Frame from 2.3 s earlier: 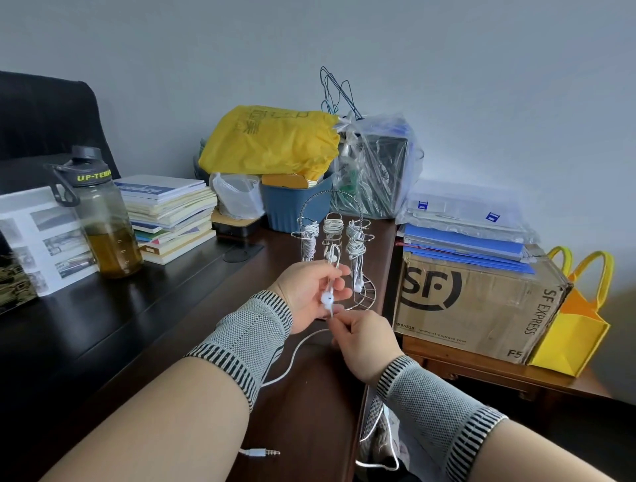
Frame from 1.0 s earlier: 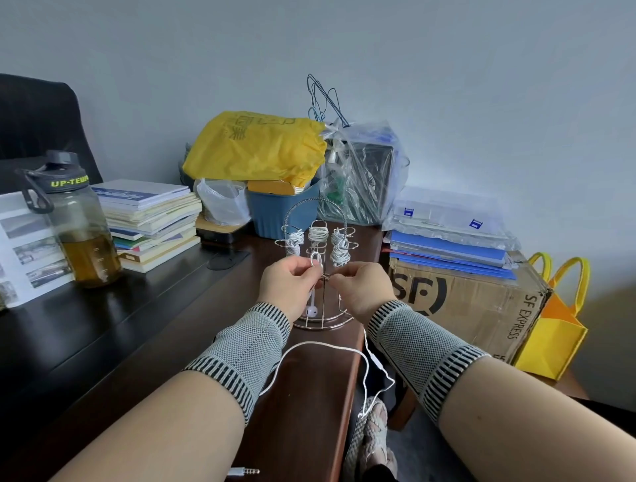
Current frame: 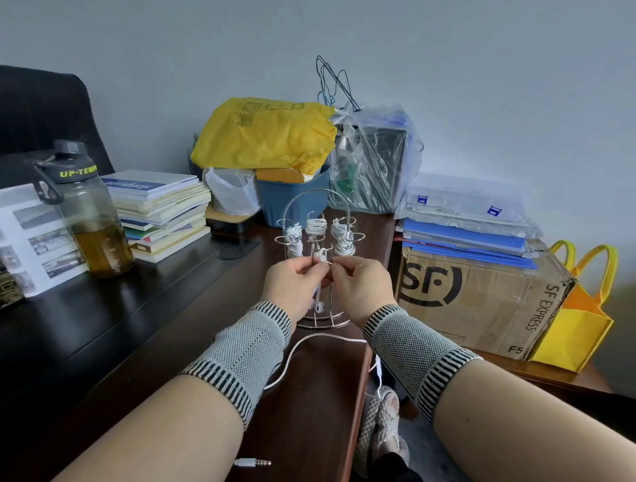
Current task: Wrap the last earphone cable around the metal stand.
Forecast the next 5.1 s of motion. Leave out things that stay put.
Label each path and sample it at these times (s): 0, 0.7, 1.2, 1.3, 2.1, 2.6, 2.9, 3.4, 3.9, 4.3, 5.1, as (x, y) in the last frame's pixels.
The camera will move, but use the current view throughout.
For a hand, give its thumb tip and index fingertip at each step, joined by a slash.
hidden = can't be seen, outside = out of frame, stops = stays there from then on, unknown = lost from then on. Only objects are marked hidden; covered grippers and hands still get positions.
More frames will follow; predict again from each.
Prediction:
white wired earphones: (322, 266) (316, 277) (307, 273) (308, 273) (314, 282) (313, 272) (318, 270) (323, 273) (322, 272) (317, 326) (320, 277)
left hand: (326, 264)/(333, 266) (318, 282)/(324, 274) (316, 279)/(325, 277) (315, 282)/(323, 275) (315, 281)/(316, 272) (308, 282)/(317, 277) (312, 277)/(315, 274) (312, 266)/(321, 281) (315, 269)/(323, 284) (315, 285)/(318, 302) (311, 253)/(322, 290)
right hand: (333, 263)/(324, 264) (316, 269)/(314, 282) (311, 277)/(312, 285) (317, 277)/(317, 286) (316, 228)/(309, 248) (314, 276)/(309, 290) (327, 264)/(348, 295) (346, 280)/(355, 298) (334, 232)/(347, 251) (294, 263)/(301, 258) (339, 279)/(324, 257)

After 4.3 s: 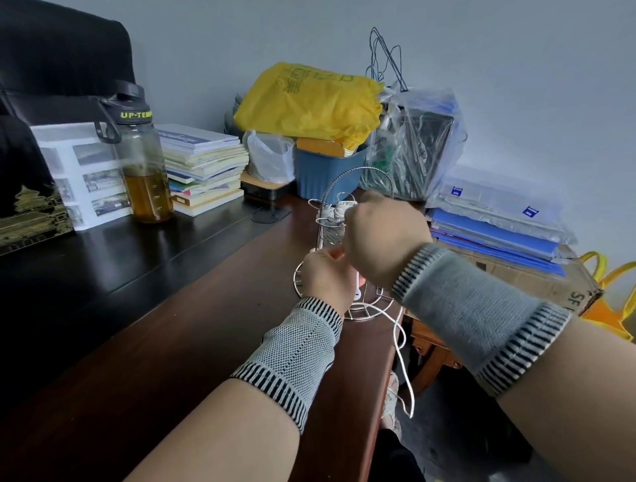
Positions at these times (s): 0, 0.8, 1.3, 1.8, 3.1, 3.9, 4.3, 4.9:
white wired earphones: (359, 290) (367, 245) (368, 244) (367, 241) (368, 244) (364, 305) (365, 243) (371, 246)
left hand: (357, 253)/(363, 267) (363, 219)/(366, 258) (363, 226)/(363, 258) (375, 246)/(376, 257) (366, 251)/(371, 258) (356, 257)/(363, 268) (365, 252)/(372, 262) (376, 257)/(380, 260)
right hand: (346, 226)/(351, 224) (386, 248)/(374, 226) (382, 238)/(373, 230) (382, 240)/(375, 236) (396, 210)/(404, 223) (363, 256)/(362, 251) (372, 247)/(368, 244) (389, 255)/(392, 263)

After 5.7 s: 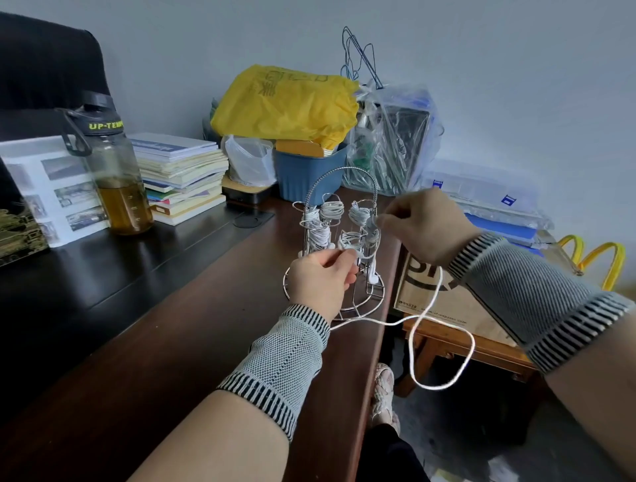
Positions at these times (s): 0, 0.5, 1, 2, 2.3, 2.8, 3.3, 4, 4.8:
white wired earphones: (350, 244) (346, 246) (350, 241) (352, 244) (354, 245) (358, 265) (349, 239) (352, 242) (358, 242)
left hand: (353, 250)/(359, 257) (350, 251)/(356, 259) (343, 259)/(352, 262) (352, 249)/(357, 255) (354, 249)/(359, 255) (348, 254)/(356, 267) (350, 263)/(358, 263) (347, 244)/(354, 253) (405, 239)/(388, 283)
right hand: (377, 214)/(383, 228) (337, 218)/(345, 228) (347, 260)/(338, 258) (412, 257)/(413, 265) (378, 210)/(384, 223) (333, 220)/(346, 226) (348, 278)/(347, 270) (396, 260)/(371, 256) (367, 255)/(372, 262)

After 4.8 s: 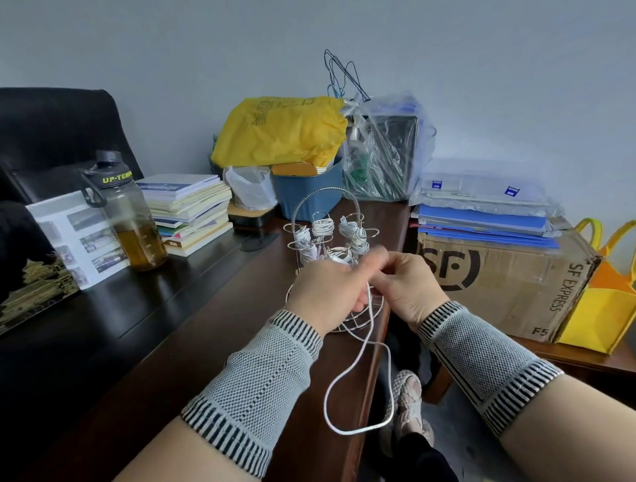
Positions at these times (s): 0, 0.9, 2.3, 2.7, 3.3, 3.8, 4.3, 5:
white wired earphones: (341, 257) (337, 260) (333, 265) (340, 261) (339, 264) stops
left hand: (381, 251)/(372, 294) (303, 263)/(314, 296) (315, 256)/(322, 267) (324, 238)/(325, 270) (314, 254)/(327, 282) (329, 282)/(330, 303) (331, 298)/(329, 308) (322, 262)/(325, 273)
right hand: (354, 268)/(358, 275) (350, 241)/(356, 265) (342, 268)/(349, 278) (353, 254)/(355, 268) (354, 247)/(352, 270) (354, 271)/(353, 270) (332, 281)/(333, 277) (353, 255)/(347, 275)

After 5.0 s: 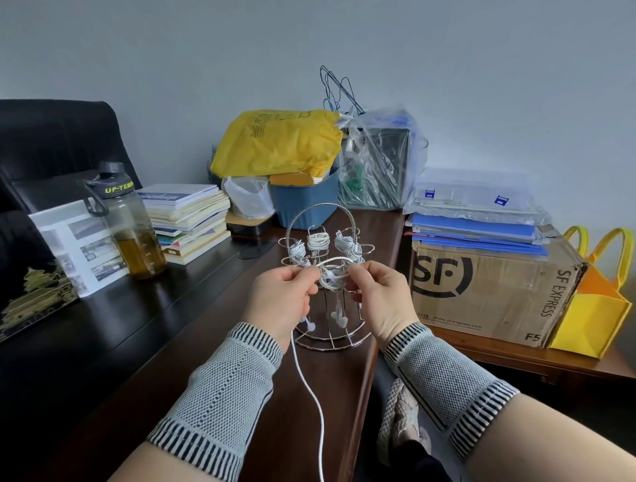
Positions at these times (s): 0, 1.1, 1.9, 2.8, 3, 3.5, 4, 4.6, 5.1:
left hand: (318, 269)/(321, 280) (306, 300)/(310, 309) (332, 314)/(320, 331) (315, 258)/(316, 294) (311, 256)/(322, 289) (305, 282)/(328, 300) (333, 304)/(330, 333) (305, 273)/(315, 290) (305, 257)/(321, 287)
right hand: (348, 263)/(343, 282) (342, 268)/(345, 281) (332, 301)/(319, 297) (348, 253)/(345, 278) (350, 254)/(344, 279) (343, 262)/(347, 277) (333, 299)/(318, 290) (334, 276)/(335, 294) (344, 259)/(335, 287)

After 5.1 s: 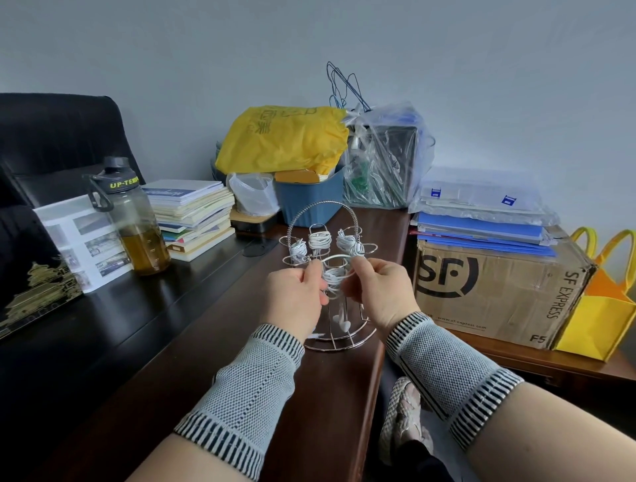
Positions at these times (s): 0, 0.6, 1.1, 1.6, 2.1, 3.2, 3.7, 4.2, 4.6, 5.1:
white wired earphones: (336, 276) (335, 280) (333, 278) (337, 278) (342, 282) (345, 293) (343, 287) stops
left hand: (313, 256)/(329, 286) (323, 290)/(323, 322) (330, 305)/(338, 320) (336, 286)/(352, 283) (345, 286)/(347, 284) (343, 286)/(344, 293) (321, 300)/(326, 298) (344, 291)/(345, 290) (342, 287)/(343, 286) (340, 284)/(339, 287)
right hand: (353, 257)/(343, 286) (349, 267)/(360, 278) (333, 290)/(333, 299) (345, 283)/(349, 295) (393, 275)/(399, 289) (317, 258)/(331, 261) (312, 281)/(311, 277) (364, 297)/(359, 298) (363, 291)/(366, 298) (364, 287)/(371, 291)

